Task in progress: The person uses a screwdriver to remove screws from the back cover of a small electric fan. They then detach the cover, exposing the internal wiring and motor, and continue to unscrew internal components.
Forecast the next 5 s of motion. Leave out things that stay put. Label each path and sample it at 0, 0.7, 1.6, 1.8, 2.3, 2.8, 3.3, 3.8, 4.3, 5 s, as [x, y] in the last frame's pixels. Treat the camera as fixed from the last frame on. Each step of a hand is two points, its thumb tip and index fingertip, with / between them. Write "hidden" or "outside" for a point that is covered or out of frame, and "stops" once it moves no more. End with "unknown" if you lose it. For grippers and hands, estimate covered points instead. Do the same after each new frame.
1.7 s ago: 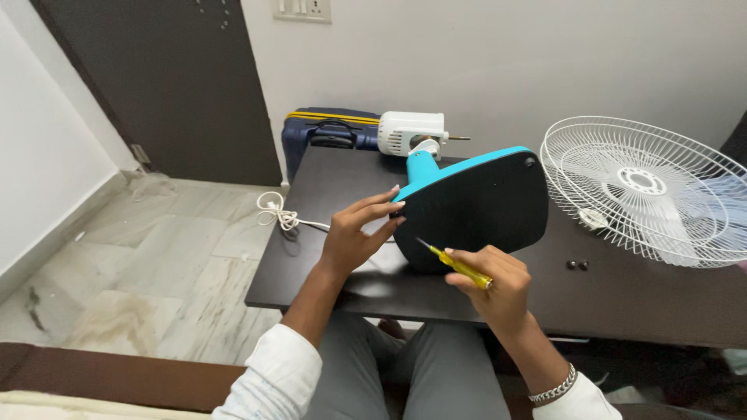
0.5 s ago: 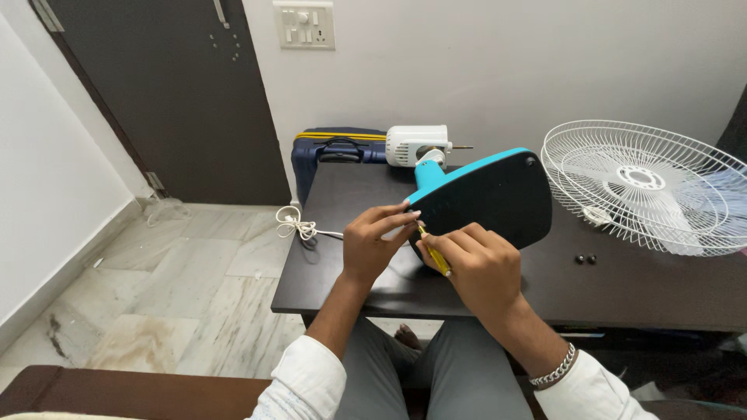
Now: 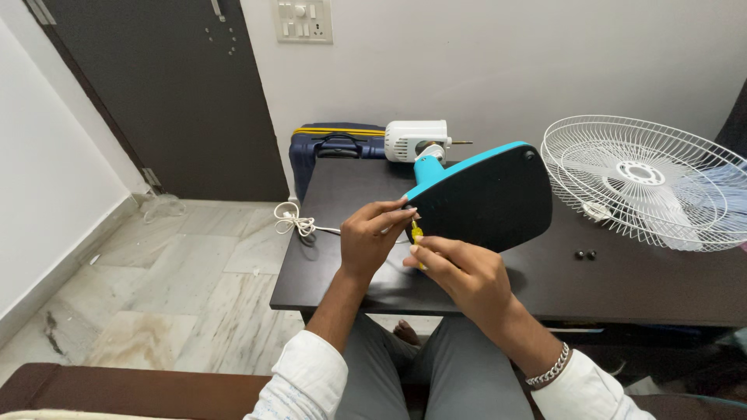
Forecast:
yellow-handled screwdriver: [417, 237] [415, 240] [418, 241] [412, 236] [411, 236] [420, 238] [423, 236] [468, 231] [449, 236] [554, 261]
black rubber foot with screw: hidden hidden hidden hidden hidden hidden hidden hidden [413, 223] [527, 245]
left hand: [412, 217]/[412, 208] [414, 220]/[410, 210] [413, 223]/[409, 207] [411, 222]/[410, 205] [414, 220]/[406, 210] [416, 220]/[407, 212] [414, 219]/[408, 213] [418, 222]/[412, 213] [425, 224]/[419, 215] [515, 250]/[522, 225]
right hand: [407, 264]/[412, 244] [408, 268]/[400, 260] [403, 267]/[398, 262] [406, 268]/[401, 264] [402, 267]/[398, 266] [403, 269]/[408, 257] [424, 262]/[429, 271] [439, 228]/[441, 215] [429, 241]/[431, 216] [522, 252]/[527, 229]

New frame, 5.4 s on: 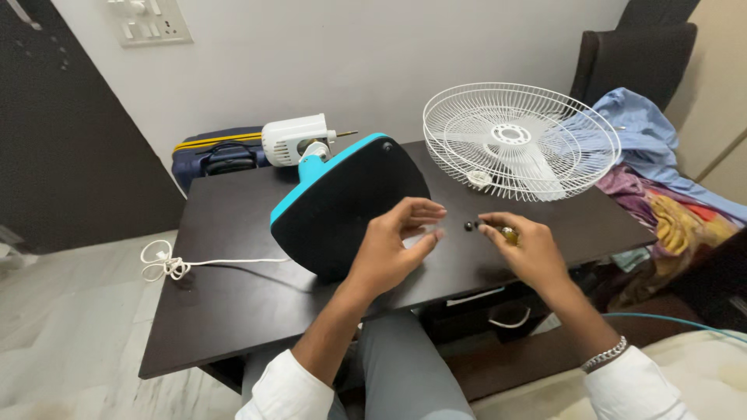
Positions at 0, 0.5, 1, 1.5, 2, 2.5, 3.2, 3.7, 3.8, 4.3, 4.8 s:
yellow-handled screwdriver: [508, 234] [500, 231] [522, 217] [421, 213] [405, 223] [408, 223] [404, 223] stops
teal and white fan body: [316, 174] [316, 174] [313, 163] [306, 161] [295, 180] [297, 182] [295, 183] stops
black base cover: [350, 208] [350, 208] [356, 214] [333, 220] [332, 237] [337, 237] [338, 236] [338, 238] [339, 239] [337, 241] [332, 246]
left hand: [440, 234]/[439, 210] [370, 148]/[356, 123] [390, 170]/[391, 130] [367, 182]/[370, 147] [375, 189]/[377, 156] [379, 191]/[384, 163] [382, 195]/[389, 179] [381, 187]/[388, 181] [381, 188]/[388, 181] [383, 193]/[384, 189] [379, 195]/[382, 190]
right hand: [483, 230]/[482, 217] [487, 229]/[489, 219] [502, 198]/[494, 192] [403, 207]/[413, 191] [384, 218]/[395, 208] [385, 215]/[399, 206] [385, 221]/[389, 202] [377, 241]/[397, 214] [383, 245]/[398, 224] [385, 231]/[379, 199] [413, 246]/[401, 238]

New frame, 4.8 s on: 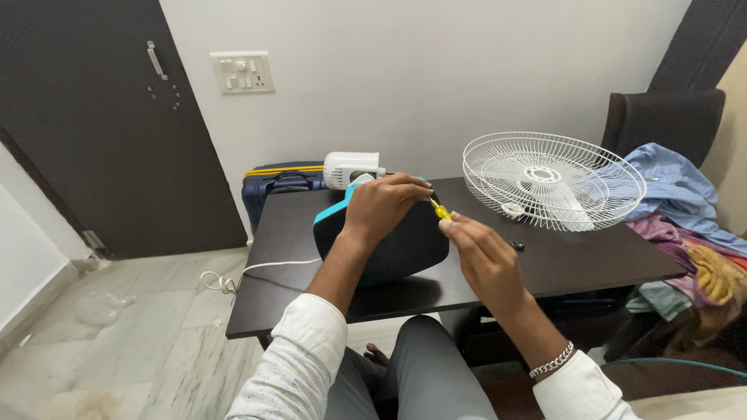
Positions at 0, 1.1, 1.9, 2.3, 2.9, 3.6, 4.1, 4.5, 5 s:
left hand: [425, 196]/[428, 193] [430, 204]/[433, 179] stops
right hand: [451, 235]/[443, 224] [440, 242]/[443, 227] [430, 248]/[430, 229] [436, 238]/[428, 227] [444, 240]/[441, 229] [436, 250]/[433, 235] [438, 247]/[432, 234] [434, 236]/[439, 229] [439, 238]/[443, 226]

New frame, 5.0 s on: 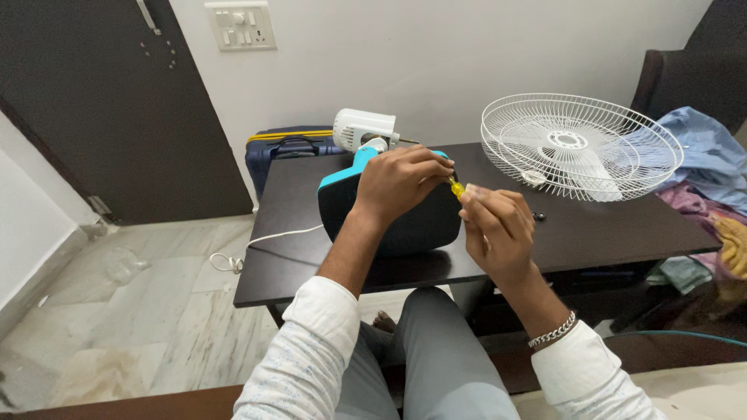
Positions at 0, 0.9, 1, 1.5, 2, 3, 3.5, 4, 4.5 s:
left hand: [447, 174]/[446, 171] [447, 176]/[446, 173] [447, 177]/[447, 172] [450, 182]/[452, 150] [445, 178]/[446, 165] [445, 176]/[444, 162] [444, 176]/[442, 173] stops
right hand: [456, 206]/[462, 194] [456, 215]/[455, 209] [464, 209]/[469, 202] [451, 219]/[458, 208] [444, 223]/[449, 211] [438, 231]/[449, 224] [443, 231]/[451, 217] [457, 224]/[458, 208] [460, 219]/[457, 205]

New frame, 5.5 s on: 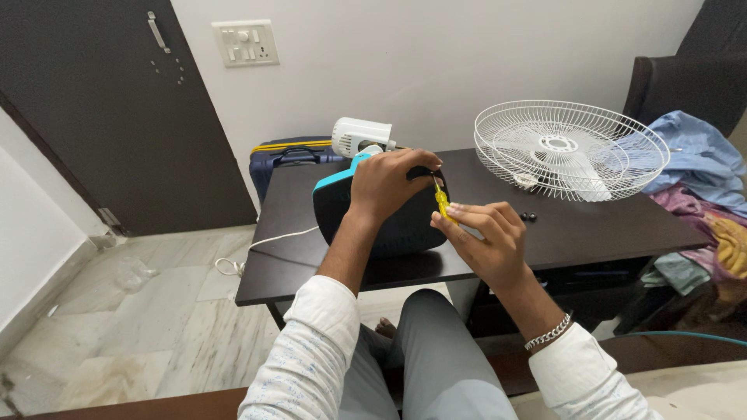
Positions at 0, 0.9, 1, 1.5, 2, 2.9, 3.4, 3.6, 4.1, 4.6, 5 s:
right hand: [430, 226]/[433, 220] [443, 222]/[447, 204] [438, 216]/[442, 203] [434, 227]/[432, 216] [455, 220]/[448, 206] [435, 222]/[428, 218] [431, 226]/[422, 227] [429, 229]/[426, 230] [446, 219]/[442, 211] [440, 222]/[438, 215] [429, 225]/[423, 223]

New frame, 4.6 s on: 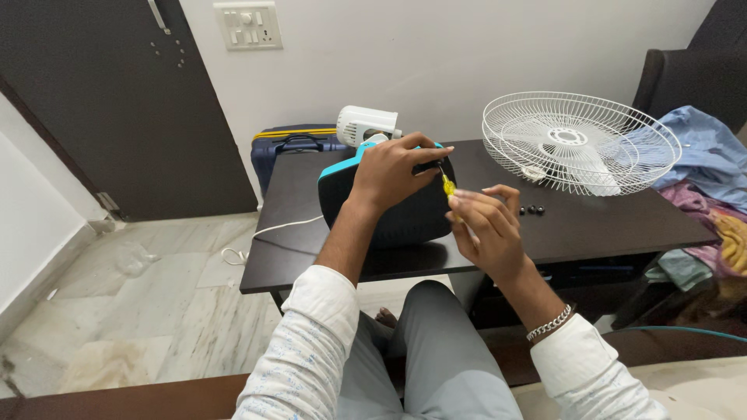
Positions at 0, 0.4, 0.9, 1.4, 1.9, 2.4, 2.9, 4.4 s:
yellow-handled screwdriver: [449, 188] [448, 197] [451, 195] [449, 191] [498, 217] [468, 199] [472, 194] [570, 217]
black base cover: [389, 197] [386, 197] [388, 197] [387, 197] [386, 202] [386, 205] [388, 222] [404, 236]
black rubber foot with screw: [440, 163] [439, 166] [440, 164] [437, 163] [439, 168] [437, 167] [450, 178] [553, 216]
left hand: [437, 170]/[449, 151] [439, 171]/[442, 160] [439, 170]/[444, 157] [439, 171]/[433, 158] [447, 177]/[431, 162] [444, 177]/[429, 160] [440, 187]/[442, 170] [446, 190]/[438, 179]
right hand: [448, 212]/[447, 205] [436, 216]/[431, 214] [435, 219]/[439, 211] [447, 217]/[443, 211] [504, 198]/[502, 185] [429, 209]/[462, 180] [447, 189]/[454, 176] [554, 218]/[560, 209]

